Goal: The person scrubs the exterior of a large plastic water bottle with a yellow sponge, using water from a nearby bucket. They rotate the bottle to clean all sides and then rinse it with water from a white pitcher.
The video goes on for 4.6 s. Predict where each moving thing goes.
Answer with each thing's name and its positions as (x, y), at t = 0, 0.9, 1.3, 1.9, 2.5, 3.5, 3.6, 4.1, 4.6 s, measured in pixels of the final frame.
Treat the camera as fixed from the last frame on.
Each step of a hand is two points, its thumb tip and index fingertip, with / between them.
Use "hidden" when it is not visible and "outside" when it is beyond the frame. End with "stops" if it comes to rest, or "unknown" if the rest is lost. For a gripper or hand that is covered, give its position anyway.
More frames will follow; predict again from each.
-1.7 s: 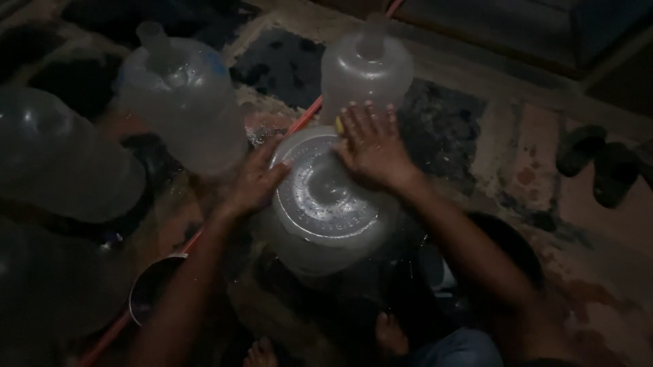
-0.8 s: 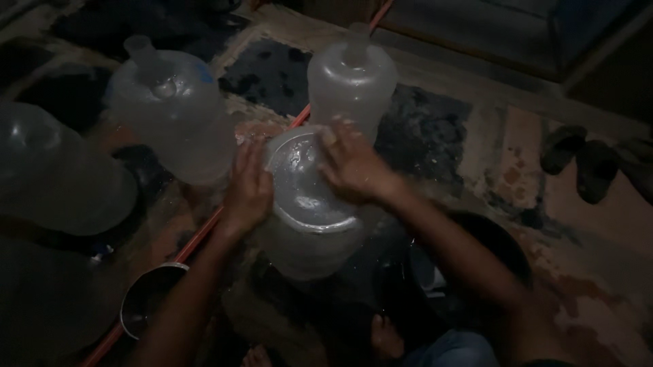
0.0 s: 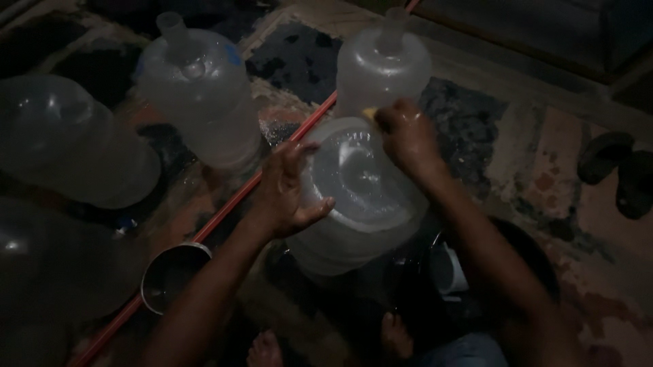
large clear plastic water bottle: (352, 196) (340, 190) (323, 181) (323, 177) (338, 185) (363, 219) (368, 215) (367, 206) (352, 212)
yellow sponge: (371, 114) (379, 158) (374, 147) (361, 156) (358, 190) (345, 150) (348, 147) (364, 136) (334, 139)
left hand: (330, 205)/(312, 146) (311, 192)/(300, 156) (331, 203)/(306, 165) (314, 221)/(317, 165) (304, 238)/(326, 194) (328, 239)/(329, 214) (327, 235)/(328, 208) (368, 242)/(358, 211) outside
right hand: (375, 136)/(367, 127) (383, 172)/(375, 162) (376, 159)/(372, 154) (369, 168)/(363, 161) (372, 187)/(364, 174) (353, 162)/(351, 150) (331, 172)/(328, 157) (370, 144)/(367, 135) (347, 154)/(339, 141)

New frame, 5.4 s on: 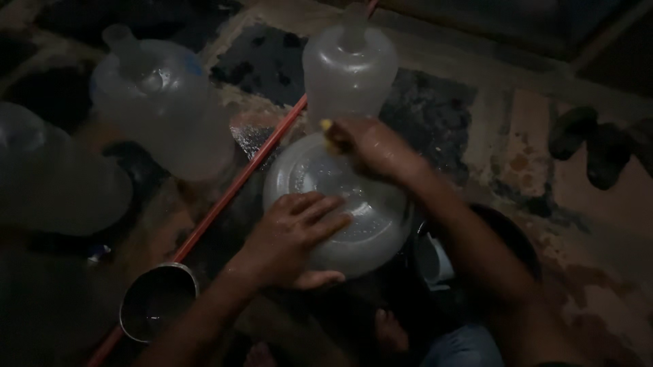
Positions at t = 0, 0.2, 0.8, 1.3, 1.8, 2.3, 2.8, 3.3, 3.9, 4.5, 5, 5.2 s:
large clear plastic water bottle: (339, 206) (334, 203) (318, 207) (333, 215) (346, 215) (338, 208) (317, 195) (351, 206) (356, 203) (361, 197) stops
yellow sponge: (329, 134) (345, 134) (341, 137) (299, 137) (327, 127) (355, 128) (335, 124) (298, 157) (351, 123) (375, 118) (351, 165) (365, 176)
left hand: (341, 278)/(347, 220) (352, 270)/(348, 212) (346, 284)/(351, 208) (312, 282)/(347, 214) (314, 276)/(351, 219) (322, 280)/(347, 212) (330, 266)/(338, 199) (330, 278)/(370, 227) (320, 195)/(291, 139) (326, 198)/(296, 147) (321, 198)/(291, 150) (320, 198)/(291, 152)
right hand: (347, 151)/(333, 134) (355, 149)/(341, 126) (350, 145)/(341, 132) (330, 171)/(303, 147) (329, 144)/(321, 140) (359, 144)/(352, 138) (358, 152)/(335, 144) (331, 167)/(305, 163) (382, 142)/(354, 125) (376, 139)/(362, 129) (373, 183)/(345, 163) (377, 180)/(362, 173)

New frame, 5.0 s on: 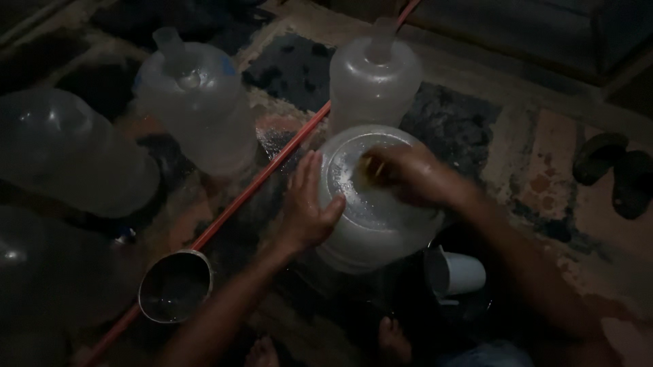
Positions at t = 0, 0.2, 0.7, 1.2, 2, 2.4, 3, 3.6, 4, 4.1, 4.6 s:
large clear plastic water bottle: (375, 200) (376, 199) (377, 202) (388, 209) (370, 205) (376, 206) (378, 203) (385, 206) (383, 203) (383, 204) (378, 208)
yellow sponge: (371, 168) (384, 180) (385, 145) (392, 136) (362, 144) (390, 146) (344, 166) (386, 185) (394, 148) (365, 157) (353, 144)
left hand: (339, 198)/(313, 150) (338, 198)/(313, 152) (338, 200)/(312, 156) (352, 219)/(334, 172) (393, 257)/(414, 230) (344, 253)/(371, 197) (365, 271)/(392, 225) (358, 267)/(384, 217) (369, 272)/(387, 222) (372, 273)/(388, 223) (382, 288)/(418, 250)
right hand: (391, 187)/(365, 166) (396, 185)/(381, 177) (399, 163)/(385, 149) (399, 142)/(391, 133) (375, 163)/(361, 155) (397, 150)/(386, 143) (372, 174)/(357, 167) (399, 185)/(387, 184) (398, 158)/(393, 161) (384, 176)/(371, 166) (362, 166)/(353, 159)

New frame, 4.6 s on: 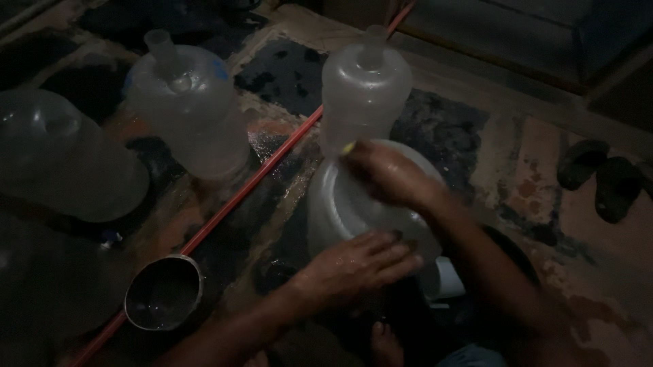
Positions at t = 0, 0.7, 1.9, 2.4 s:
large clear plastic water bottle: (373, 212) (370, 213) (346, 194) (351, 195)
yellow sponge: (349, 149) (373, 144) hidden hidden
white plastic pitcher: (443, 279) (443, 279) (443, 279) (465, 273)
left hand: (377, 291)/(413, 254) (370, 296)/(415, 251) (354, 274)/(394, 226) (358, 277)/(400, 224)
right hand: (358, 171)/(349, 164) (386, 164)/(371, 156) (440, 312)/(449, 311) (434, 290)/(435, 281)

